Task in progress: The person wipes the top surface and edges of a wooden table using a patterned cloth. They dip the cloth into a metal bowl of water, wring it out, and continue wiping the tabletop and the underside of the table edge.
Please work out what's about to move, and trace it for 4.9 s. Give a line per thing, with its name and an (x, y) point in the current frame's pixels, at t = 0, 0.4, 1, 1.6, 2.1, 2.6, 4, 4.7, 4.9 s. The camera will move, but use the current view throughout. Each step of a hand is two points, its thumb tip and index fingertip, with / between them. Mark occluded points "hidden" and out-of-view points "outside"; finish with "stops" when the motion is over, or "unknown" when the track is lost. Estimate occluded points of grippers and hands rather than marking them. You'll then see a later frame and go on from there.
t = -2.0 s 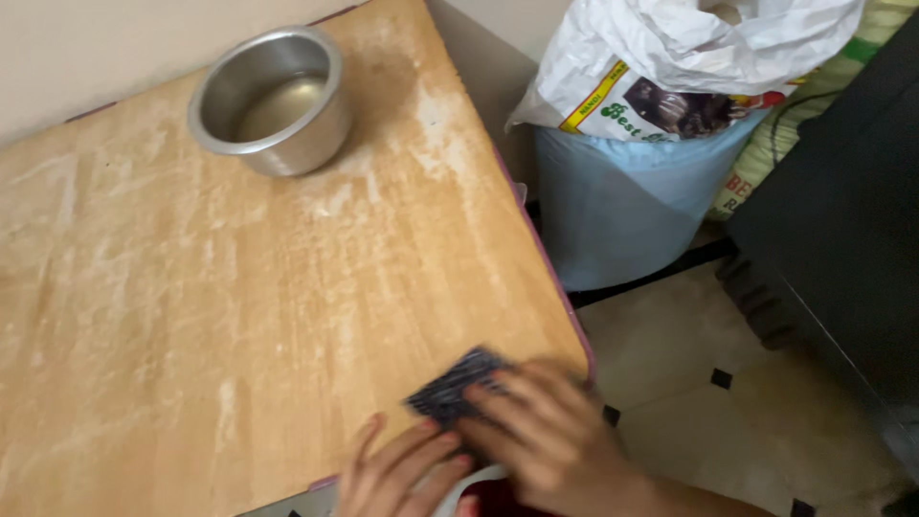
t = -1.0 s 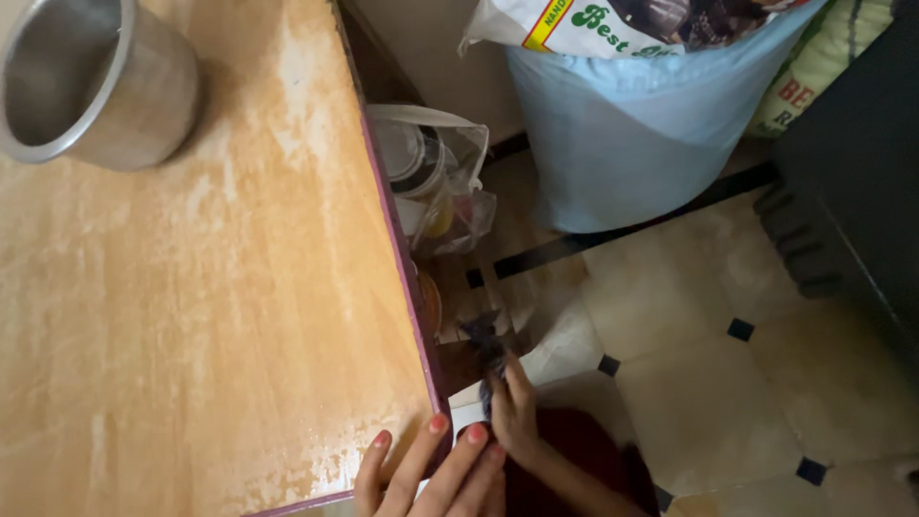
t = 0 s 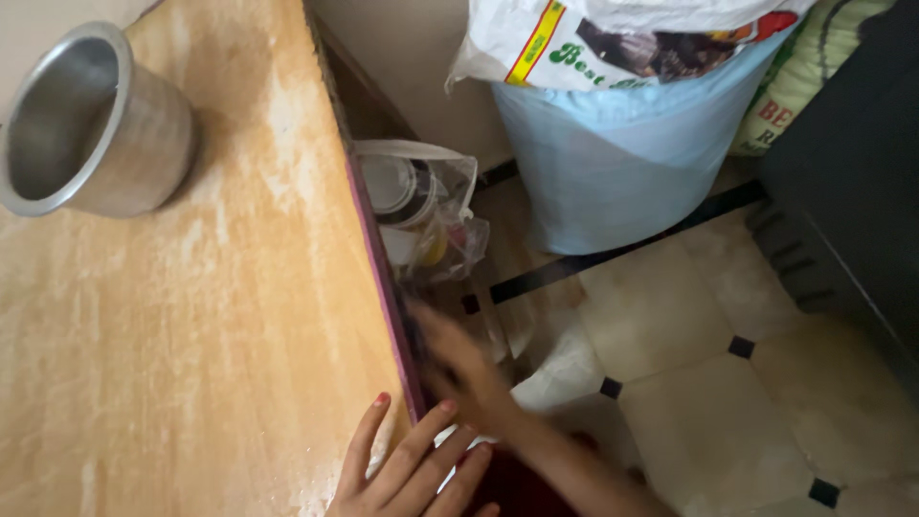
dark patterned cloth: (415, 342) (442, 361) (484, 395) (503, 389) (525, 443) (276, 258) (111, 331) (144, 280) outside
left hand: (494, 492)/(475, 444) (495, 470)/(475, 423) (478, 468)/(462, 439) (464, 497)/(458, 468) outside outside/(256, 512) outside outside outside
right hand: (429, 371)/(415, 323) (447, 452)/(435, 410) (495, 398)/(487, 369) (503, 401)/(508, 369) (510, 467)/(500, 417) (287, 288)/(278, 241) (140, 368)/(130, 326) (158, 312)/(146, 265) (21, 457)/outside

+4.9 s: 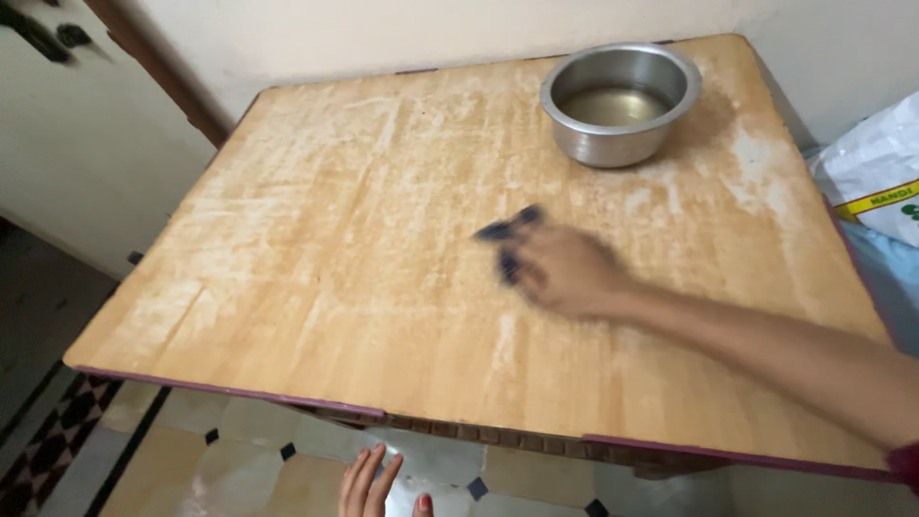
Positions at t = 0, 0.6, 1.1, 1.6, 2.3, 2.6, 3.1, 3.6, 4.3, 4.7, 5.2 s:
dark patterned cloth: (513, 244) (689, 274) (569, 261) (755, 190) (786, 378) (867, 201) outside (728, 60) (727, 36) (698, 82) (727, 92)
steel bowl: (619, 103) (619, 103) (619, 103) (619, 103) (607, 135) (634, 161) (723, 209) (727, 163) stops
left hand: (421, 490)/(398, 459) (512, 456)/(489, 423) (608, 342)/(597, 290) (568, 237)/(583, 181) (606, 177)/(624, 169) (625, 208)/(647, 204) (726, 235)/(689, 209) (662, 11)/(651, 23) (617, 7)/outside outside (631, 24)/outside
right hand: (522, 275)/(508, 243) (715, 298)/(683, 274) (585, 289)/(560, 261) (752, 207)/(744, 185) (805, 399)/(771, 363) (884, 204)/(875, 166) outside (756, 9)/outside outside outside/(690, 18) (746, 12)/(717, 19)

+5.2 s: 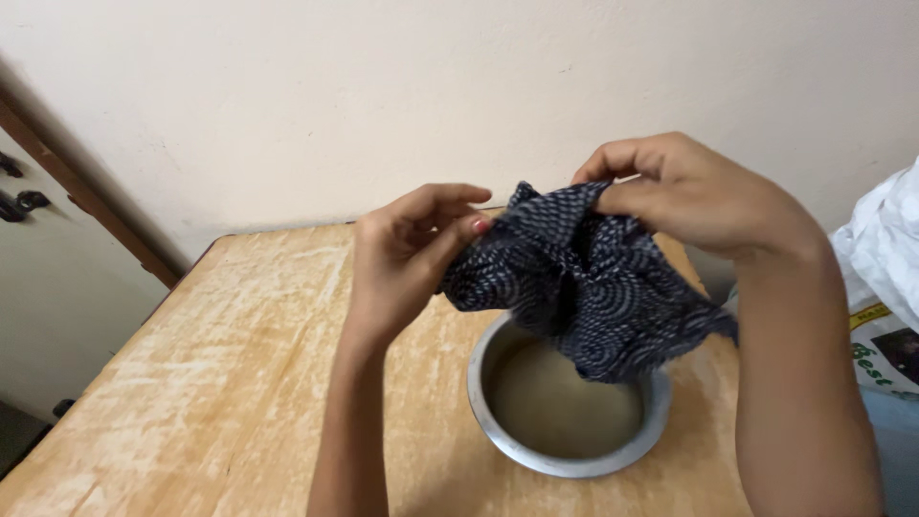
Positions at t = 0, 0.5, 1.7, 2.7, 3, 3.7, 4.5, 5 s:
dark patterned cloth: (586, 280) (613, 256) (553, 296) (568, 356) (579, 387) (568, 365) (550, 199) (568, 366)
left hand: (477, 219)/(483, 195) (475, 278)/(482, 265) (493, 193)/(506, 205) (522, 309)/(522, 311) (540, 358)/(537, 357) (542, 324)/(544, 324) unknown
right hand: (592, 203)/(570, 206) (649, 146)/(619, 137) (594, 306)/(564, 259) (588, 297)/(560, 286) (579, 352)/(561, 328) (595, 323)/(576, 320) (614, 75)/(596, 65) (588, 334)/(572, 316)

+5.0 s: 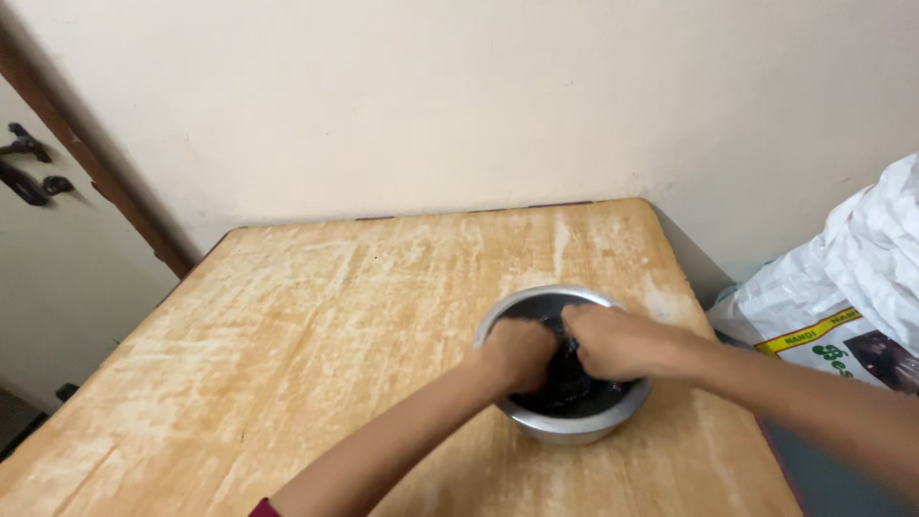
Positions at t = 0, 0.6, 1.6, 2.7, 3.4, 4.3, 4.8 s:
dark patterned cloth: (566, 376) (569, 385) (567, 396) (561, 360) (571, 268) (555, 385) (548, 336)
left hand: (536, 362)/(535, 360) (544, 366)/(541, 364) (532, 343)/(519, 339) (544, 371)/(525, 298) (512, 303)/(527, 287) (535, 371)/(535, 350) (534, 267)/(550, 255)
right hand: (586, 346)/(571, 329) (584, 357)/(573, 342) (541, 372)/(560, 371) (545, 322)/(538, 312) (593, 148)/(592, 144) (584, 395)/(583, 376) (574, 289)/(564, 275)

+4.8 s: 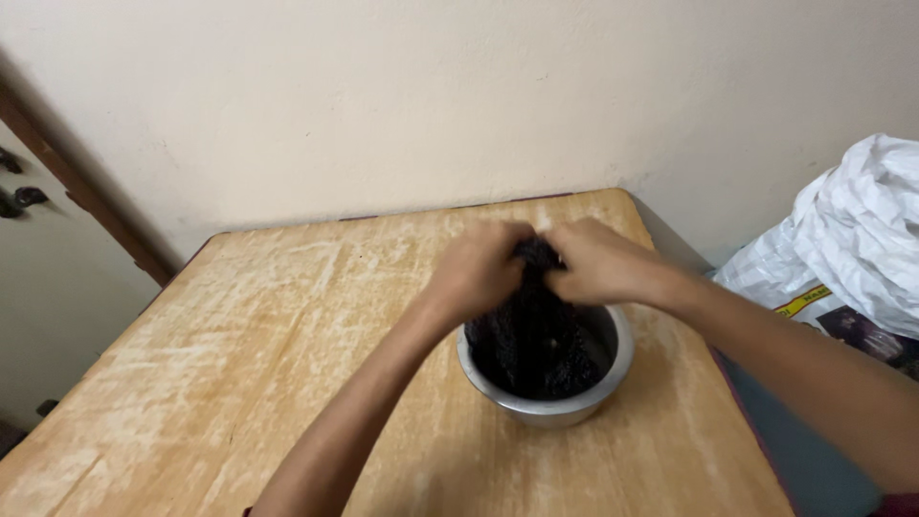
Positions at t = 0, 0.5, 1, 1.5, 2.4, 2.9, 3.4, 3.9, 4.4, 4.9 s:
dark patterned cloth: (531, 327) (539, 345) (541, 373) (525, 296) (539, 290) (561, 283) (561, 286) (562, 313) (570, 340) (571, 343)
left hand: (515, 259)/(530, 246) (526, 319)/(524, 296) (524, 348)/(522, 338) (563, 315)/(541, 244) (548, 274)/(524, 212) (541, 279)/(546, 211) (535, 269)/(579, 239) (552, 288)/(589, 283) (531, 265)/(537, 251) (523, 280)/(529, 274)
right hand: (555, 279)/(545, 265) (559, 309)/(547, 296) (547, 352)/(539, 347) (539, 203)/(525, 211) (563, 323)/(562, 240) (546, 297)/(528, 265) (551, 302)/(537, 276) (536, 341)/(521, 299) (526, 311)/(529, 293) (537, 306)/(546, 308)

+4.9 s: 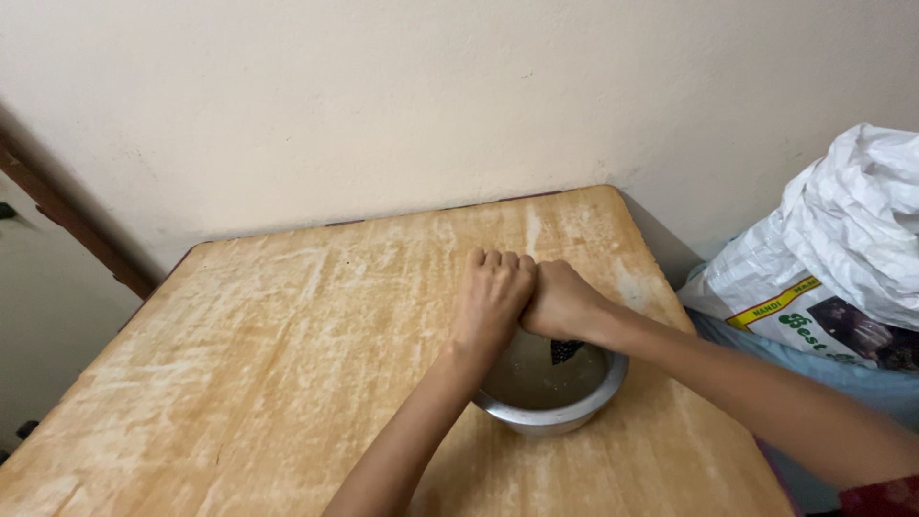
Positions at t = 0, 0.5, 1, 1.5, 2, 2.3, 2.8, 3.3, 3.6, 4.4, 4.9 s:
dark patterned cloth: (560, 342) (533, 296) (531, 308) (508, 288) (514, 277) (538, 259) (532, 290) (525, 299) (520, 303) (533, 256) (555, 294)
left hand: (511, 281)/(516, 274) (510, 305)/(509, 260) (538, 266)/(528, 230) (506, 232)/(490, 236) (491, 216)/(476, 213) (511, 276)/(526, 235) (508, 262)/(510, 255) (510, 296)/(508, 282) (510, 315)/(505, 300) (557, 315)/(522, 254) (534, 331)/(549, 214)
right hand: (526, 306)/(535, 307) (524, 314)/(529, 293) (509, 310)/(502, 302) (515, 315)/(507, 291) (506, 297)/(508, 283) (529, 259)/(529, 272) (510, 312)/(526, 299) (535, 311)/(547, 304) (535, 311)/(539, 301) (526, 252)/(511, 256) (552, 322)/(539, 309)

